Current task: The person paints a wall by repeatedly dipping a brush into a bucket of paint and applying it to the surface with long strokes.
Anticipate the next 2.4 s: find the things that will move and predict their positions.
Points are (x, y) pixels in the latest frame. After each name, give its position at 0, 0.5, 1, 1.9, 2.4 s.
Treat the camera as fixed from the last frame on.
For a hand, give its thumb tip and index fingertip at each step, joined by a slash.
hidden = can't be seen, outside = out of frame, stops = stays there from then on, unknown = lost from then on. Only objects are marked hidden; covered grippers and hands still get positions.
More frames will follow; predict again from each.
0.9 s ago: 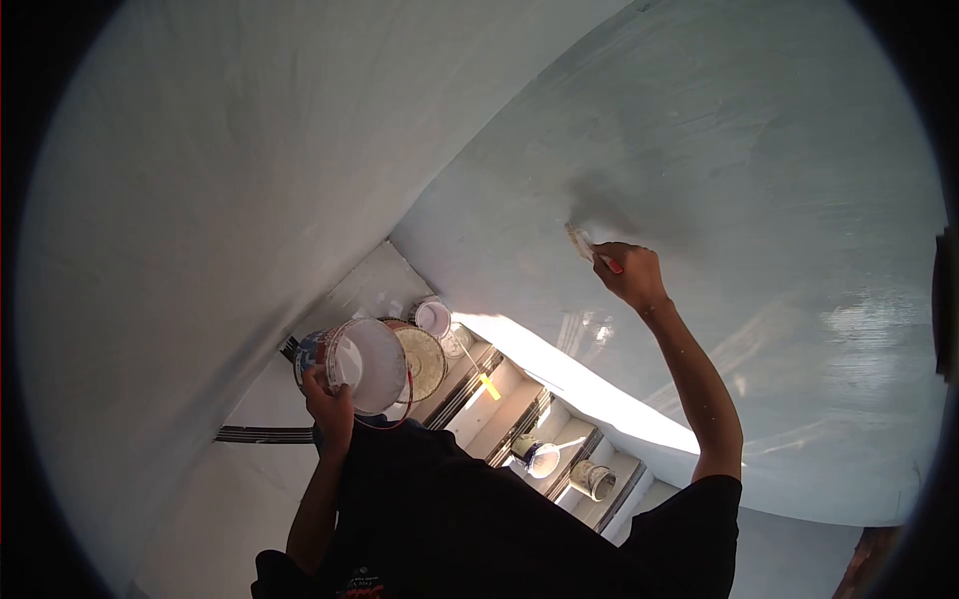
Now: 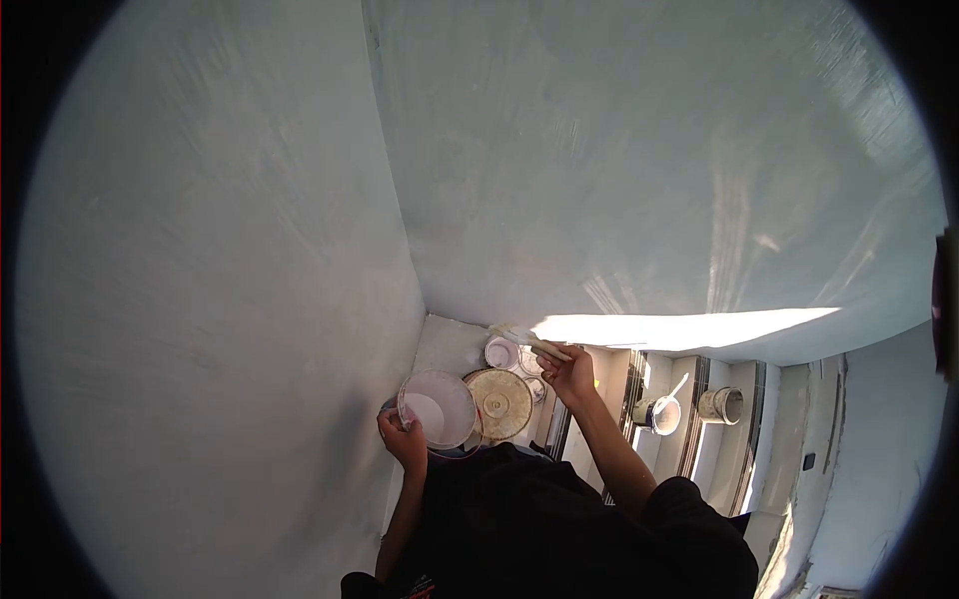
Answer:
wide paintbrush with wooden handle: (530, 341) (517, 340) (520, 289) (592, 276) (558, 303)
right hand: (559, 345)/(543, 340) (520, 359)/(517, 358) (513, 299)/(509, 299) (587, 308)/(581, 298) (551, 313)/(546, 314)

